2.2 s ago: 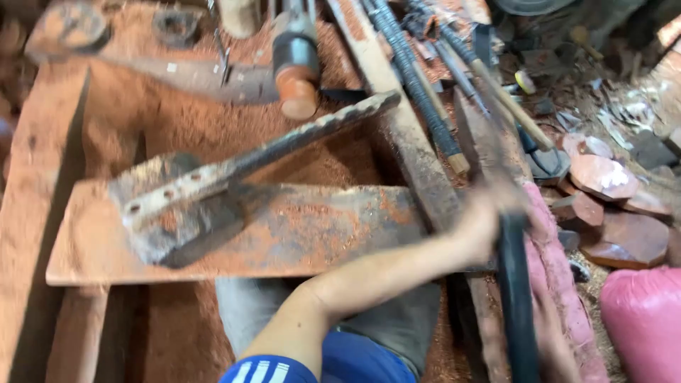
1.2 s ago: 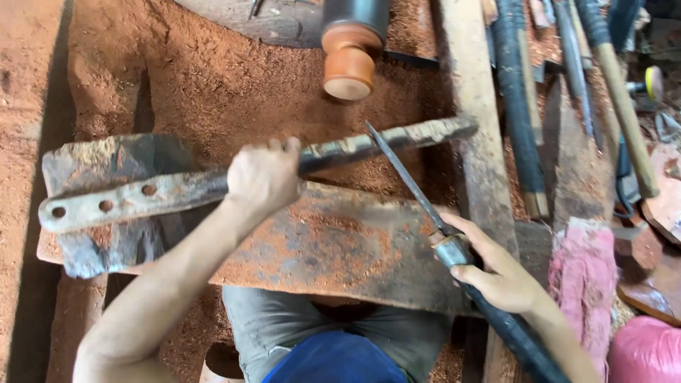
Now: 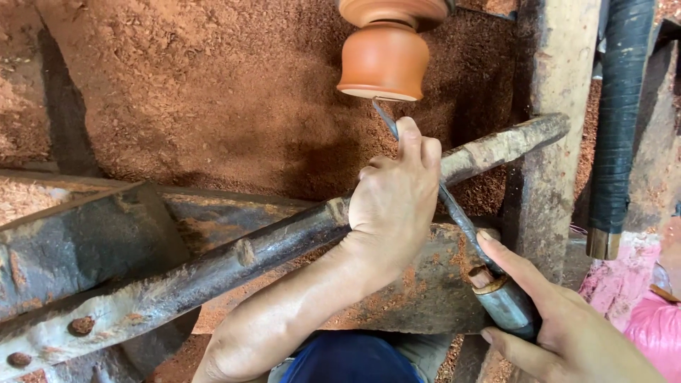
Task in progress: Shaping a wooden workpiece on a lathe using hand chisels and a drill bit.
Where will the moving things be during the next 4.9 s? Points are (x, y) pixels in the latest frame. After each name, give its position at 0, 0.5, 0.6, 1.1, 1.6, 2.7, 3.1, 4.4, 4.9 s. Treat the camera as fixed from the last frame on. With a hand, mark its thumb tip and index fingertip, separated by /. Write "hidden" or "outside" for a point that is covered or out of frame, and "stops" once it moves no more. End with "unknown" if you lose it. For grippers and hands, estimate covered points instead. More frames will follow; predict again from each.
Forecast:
long metal tool rest bar with three holes: (293, 234) (293, 234) (293, 234) (293, 234) (293, 234) (235, 243) outside outside outside
hooked chisel with long black-wrapped handle: (511, 309) (506, 311) (505, 312) (508, 309) (499, 307) outside outside (645, 123) (645, 123)
left hand: (405, 179)/(395, 144) (404, 177)/(396, 146) (405, 182)/(395, 147) (407, 178)/(395, 151) (404, 179)/(392, 147) (286, 219)/(281, 181) outside outside (292, 374)/(292, 371)
right hand: (491, 338)/(481, 243) (486, 341)/(478, 247) (483, 342)/(477, 245) (489, 336)/(482, 235) (480, 335)/(476, 239) outside outside (548, 235)/(569, 232) (300, 344)/(294, 293)

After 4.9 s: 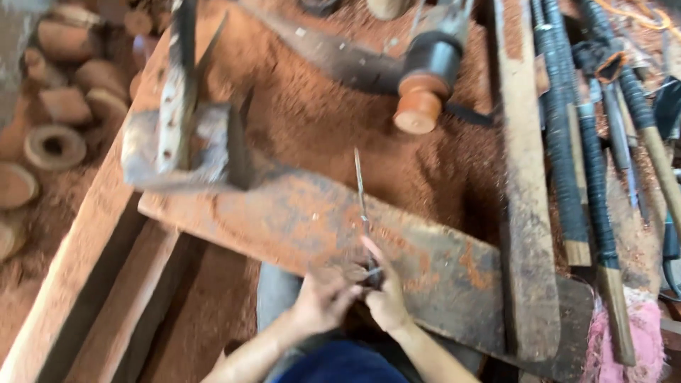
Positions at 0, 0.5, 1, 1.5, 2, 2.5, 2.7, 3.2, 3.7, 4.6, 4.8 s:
long twist drill bit with bent handle: (363, 213) (397, 288) (422, 330) (430, 235) (427, 193) (424, 195) (431, 191) (430, 192) (427, 196) (424, 188) (426, 187)
left hand: (353, 283)/(356, 274) (377, 244)/(379, 233) (410, 280)/(419, 251) (424, 186)/(428, 175) (425, 166)/(431, 160) (422, 172)/(427, 164) (428, 169)/(433, 161) (425, 166)/(431, 158) (409, 194)/(404, 178) (404, 281)/(408, 254) (407, 285)/(410, 256)
right hand: (355, 287)/(359, 240) (429, 336)/(415, 312) (428, 381)/(421, 348) (379, 310)/(386, 314) (387, 265)/(390, 283) (381, 275)/(386, 295) (389, 269)/(392, 287) (389, 266)/(393, 284) (388, 262)/(389, 276) (377, 268)/(391, 249) (376, 267)/(393, 246)

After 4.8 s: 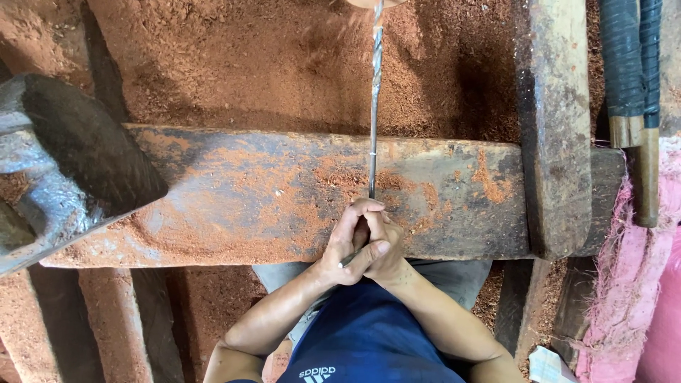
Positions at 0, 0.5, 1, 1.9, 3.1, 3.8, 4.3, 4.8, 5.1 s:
long twist drill bit with bent handle: (373, 128) (371, 128) (370, 127) (369, 124) (368, 123) (366, 153) (373, 153) (374, 135) (366, 117)
left hand: (384, 244)/(380, 209) (381, 239)/(377, 205) (383, 236)/(377, 203) (380, 231)/(376, 199) (379, 226)/(373, 195) (382, 262)/(377, 232) (388, 255)/(383, 228) (387, 234)/(383, 207) (376, 215)/(371, 187)
right hand: (343, 234)/(357, 199) (346, 228)/(357, 195) (345, 226)/(358, 194) (345, 223)/(357, 196) (344, 220)/(355, 195) (343, 246)/(356, 219) (360, 245)/(361, 215) (355, 226)/(360, 202) (342, 210)/(353, 185)

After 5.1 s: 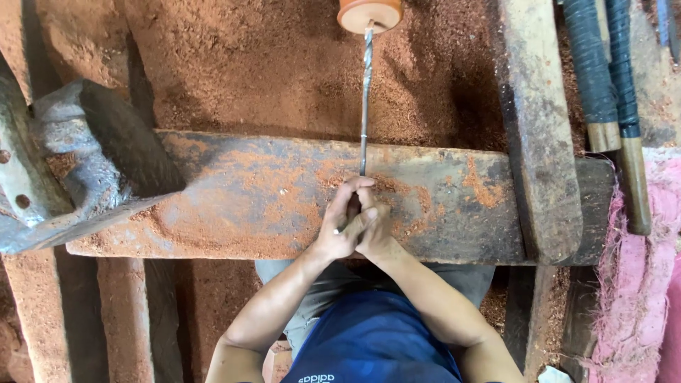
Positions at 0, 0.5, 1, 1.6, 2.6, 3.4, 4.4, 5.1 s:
long twist drill bit with bent handle: (364, 119) (367, 119) (366, 116) (366, 113) (363, 112) (362, 111) (332, 173) (273, 105)
left hand: (373, 208)/(368, 182) (377, 209)/(373, 183) (377, 207)/(373, 181) (377, 204)/(372, 178) (375, 202)/(368, 175) (374, 202)/(369, 174) (376, 263)/(365, 238) (322, 195)/(309, 158)
right hand: (341, 205)/(353, 183) (335, 221)/(355, 185) (341, 207)/(356, 190) (336, 210)/(355, 185) (336, 207)/(353, 191) (337, 209)/(357, 191) (337, 258)/(344, 229) (380, 227)/(390, 191)

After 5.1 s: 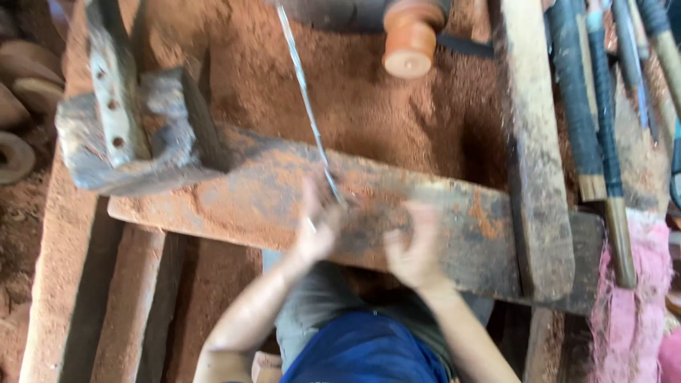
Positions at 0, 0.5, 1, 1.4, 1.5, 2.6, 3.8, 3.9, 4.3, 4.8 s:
long metal tool rest bar with three holes: (109, 59) (109, 59) (91, 34) (81, 21) (77, 16) (319, 143) (313, 153) (311, 156) (305, 161) (305, 161)
hooked chisel with long black-wrapped handle: (603, 106) (603, 106) (603, 106) (603, 106) (605, 96) outside (514, 180) (506, 174) (480, 170) (476, 168)
long twist drill bit with bent handle: (314, 128) outside outside outside outside outside outside outside hidden hidden
left hand: (344, 201)/(338, 169) outside outside unknown
right hand: (388, 237)/(400, 207) (507, 220)/(536, 208) (517, 235)/(532, 225) (594, 229)/(621, 219) (591, 221)/(614, 210) (612, 342)/(579, 276) (517, 271)/(514, 196) (518, 268)/(510, 193) (507, 244)/(493, 167) (495, 247)/(488, 174)

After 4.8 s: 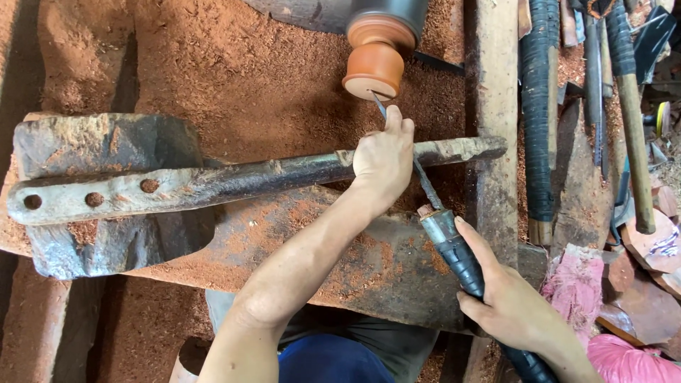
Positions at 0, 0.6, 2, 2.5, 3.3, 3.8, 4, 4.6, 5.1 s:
hooked chisel with long black-wrapped handle: (451, 245) (458, 244) (465, 247) (468, 247) (455, 256) (461, 247) (464, 245) (470, 246) (445, 257)
right hand: (458, 300)/(461, 216) (466, 293)/(467, 213) (464, 294)/(463, 211) (473, 296)/(466, 219) (461, 301)/(452, 220) (467, 297)/(447, 221) (471, 293)/(446, 218) (476, 294)/(449, 222) (452, 308)/(434, 232)

